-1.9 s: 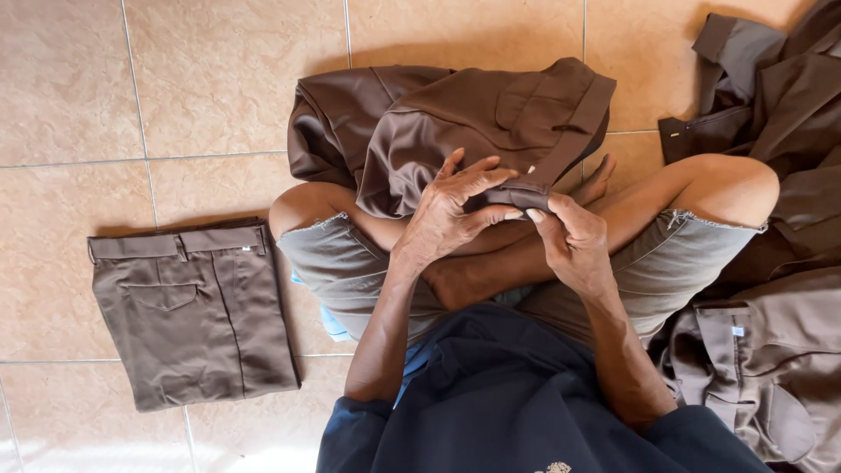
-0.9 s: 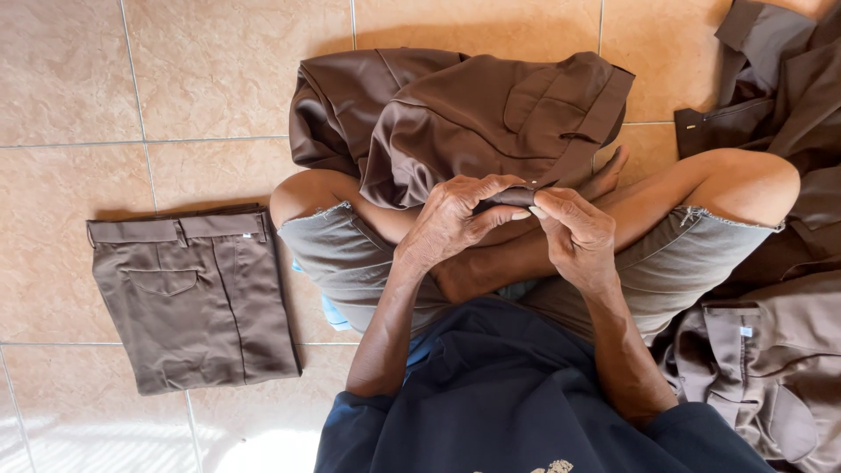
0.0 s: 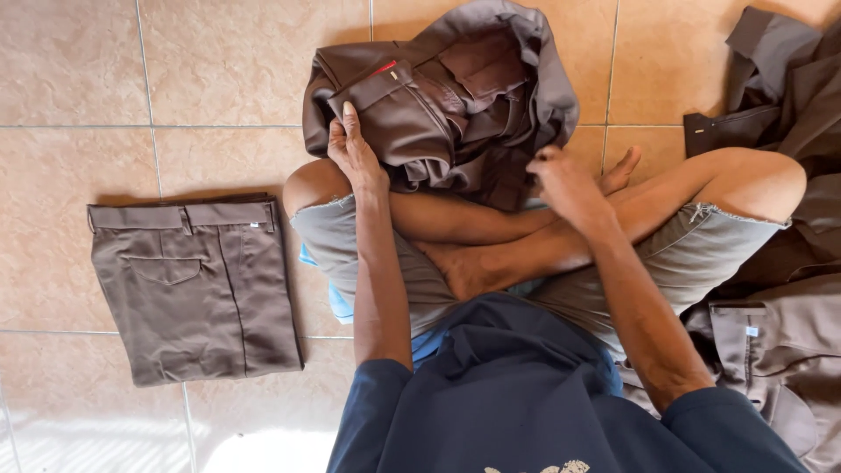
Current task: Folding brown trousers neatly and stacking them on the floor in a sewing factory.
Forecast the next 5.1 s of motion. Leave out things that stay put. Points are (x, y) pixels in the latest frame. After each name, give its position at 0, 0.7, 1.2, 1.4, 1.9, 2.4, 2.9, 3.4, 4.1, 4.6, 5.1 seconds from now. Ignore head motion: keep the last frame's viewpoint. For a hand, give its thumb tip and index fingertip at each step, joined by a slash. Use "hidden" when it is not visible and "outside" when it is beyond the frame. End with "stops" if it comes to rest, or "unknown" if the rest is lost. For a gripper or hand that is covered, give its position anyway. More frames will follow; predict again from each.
brown trousers: (444, 108) (454, 105) (460, 114) (495, 125) (480, 119) (449, 114) (512, 10) (540, 17) (514, 32) (500, 50) (486, 60)
left hand: (346, 109)/(357, 117) (347, 106)/(359, 114) (547, 84)/(553, 56) (561, 95)/(570, 82) (560, 157)/(567, 98) (623, 110)/(607, 94) outside (327, 115)/(326, 127) (279, 111)/(276, 119) (279, 102)/(274, 108) (268, 102)/(273, 114)
right hand: (550, 187)/(535, 166) (560, 195)/(561, 185) (580, 120)/(583, 116) (580, 158)/(580, 95) (558, 124)/(573, 93) (379, 181)/(363, 134) (520, 113)/(514, 104) (550, 110)/(558, 62) (584, 102)/(598, 66) (594, 117)/(591, 101) (599, 109)/(598, 94)

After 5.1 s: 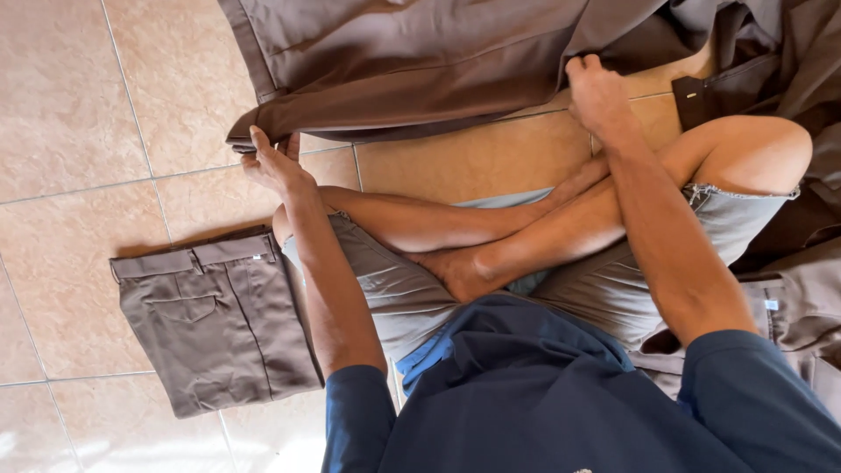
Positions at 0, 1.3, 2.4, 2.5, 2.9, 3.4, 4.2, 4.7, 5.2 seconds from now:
brown trousers: (460, 55) (446, 61) (456, 62) (456, 61) (454, 65) (454, 59) (447, 45) (418, 77) outside
left hand: (249, 133)/(257, 143) (239, 130)/(248, 133) (239, 136)/(250, 137) (239, 137)/(249, 140) (239, 139)/(248, 141) (240, 143)/(249, 145) (502, 90)/(501, 61) (266, 81)/(274, 88) (212, 28)/(205, 24)
right hand: (586, 85)/(583, 70) (541, 80)/(526, 72) (562, 59)/(558, 60) (566, 55)/(560, 58) (556, 92)/(553, 90) (571, 94)/(568, 98) (542, 56)/(543, 67) (553, 83)/(563, 82) outside

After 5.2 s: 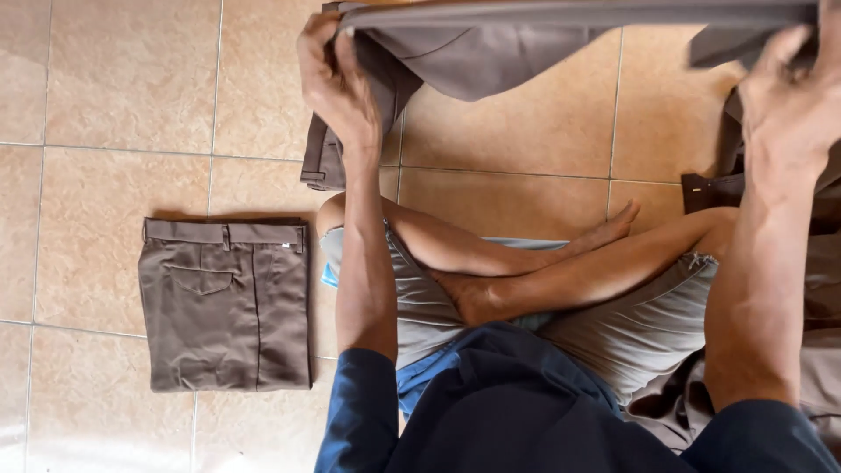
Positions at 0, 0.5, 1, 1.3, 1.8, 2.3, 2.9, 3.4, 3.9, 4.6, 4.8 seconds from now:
brown trousers: (480, 46) (486, 111) (492, 116) (491, 110) (457, 103) (459, 98) (454, 101) (455, 99) (449, 90) (449, 106) (445, 104)
left hand: (347, 36)/(344, 32) (370, 177)/(375, 175) (411, 179)/(396, 160) (461, 165)/(445, 120) (410, 158)/(398, 116) (452, 164)/(441, 133) (414, 116)/(403, 97) (409, 110)/(405, 113) (530, 166)/(506, 100) (403, 118)/(402, 124) (407, 114)/(399, 118)
right hand: (801, 45)/(806, 29) (590, 181)/(589, 169) (594, 177)/(594, 171) (596, 178)/(594, 170) (616, 125)/(623, 135) (610, 131)/(618, 117) (624, 102)/(638, 88) (627, 90)/(630, 80) (565, 94)/(569, 70) (609, 137)/(616, 130) (636, 149)/(656, 132)

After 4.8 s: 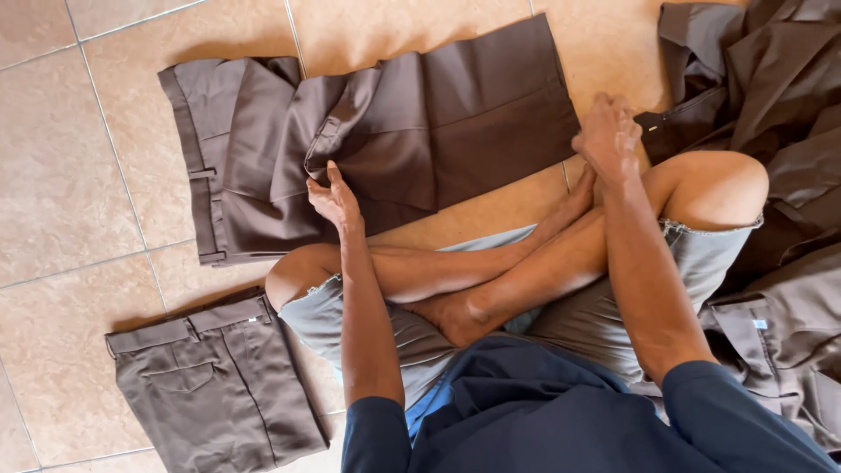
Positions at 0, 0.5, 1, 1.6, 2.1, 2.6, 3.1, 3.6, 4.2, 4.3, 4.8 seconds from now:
brown trousers: (368, 145) (377, 145) (375, 146) (392, 147) (389, 148) (388, 147) (382, 151) (379, 146) (393, 147) (394, 154) (339, 166)
left hand: (330, 169)/(326, 173) (539, 177)/(553, 152) (405, 201)/(385, 183) (392, 156)/(358, 139) (396, 155)/(360, 138) (404, 154)/(358, 137) (400, 150)/(353, 136) (394, 169)/(368, 152) (441, 198)/(433, 178) (431, 185)/(427, 174) (409, 172)/(403, 177)
right hand: (582, 132)/(599, 109) (585, 82)/(558, 108) (551, 112)/(568, 96) (572, 108)/(585, 105) (583, 97)/(600, 102) (414, 162)/(405, 126) (475, 115)/(496, 70) (589, 112)/(610, 93) (614, 87)/(624, 76) (600, 82)/(608, 72) (495, 137)/(506, 128)

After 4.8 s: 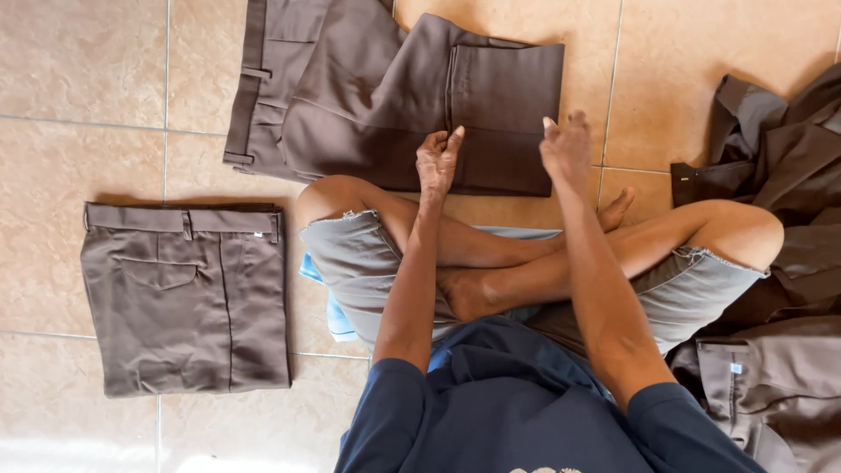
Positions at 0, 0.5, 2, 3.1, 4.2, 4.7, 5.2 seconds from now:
brown trousers: (394, 102) (433, 105) (469, 101) (491, 101) (489, 98) (495, 100) (526, 95)
left hand: (462, 129)/(449, 134) (553, 148)/(523, 142) (466, 140)/(455, 136) (482, 136)/(478, 131) (482, 145)/(481, 121) (484, 148)/(484, 131) (506, 159)/(507, 141)
right hand: (549, 122)/(560, 117) (619, 139)/(635, 138) (639, 124)/(660, 123) (656, 140)/(668, 112) (659, 114)/(668, 128) (681, 104)/(681, 115) (753, 70)/(754, 52)

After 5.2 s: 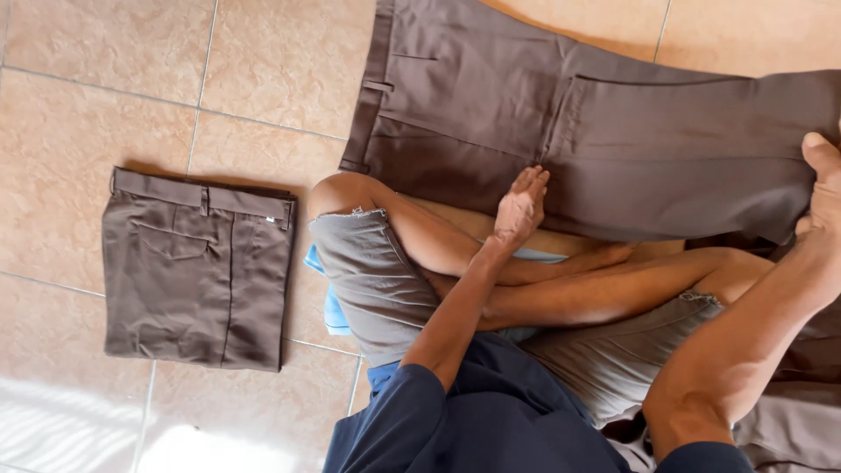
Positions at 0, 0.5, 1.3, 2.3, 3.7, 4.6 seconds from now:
brown trousers: (572, 131) (463, 104) (521, 117) (514, 104) (495, 65) (535, 115)
left hand: (541, 191)/(545, 173) (522, 182)/(527, 173) (536, 209)/(538, 210) (490, 146)/(461, 117) (515, 50)/(520, 39) (475, 167)/(459, 154)
right hand: (813, 142)/(817, 124) (506, 35)/(501, 26) (601, 153)/(625, 155) (578, 59)/(609, 31) outside (561, 170)/(574, 175)

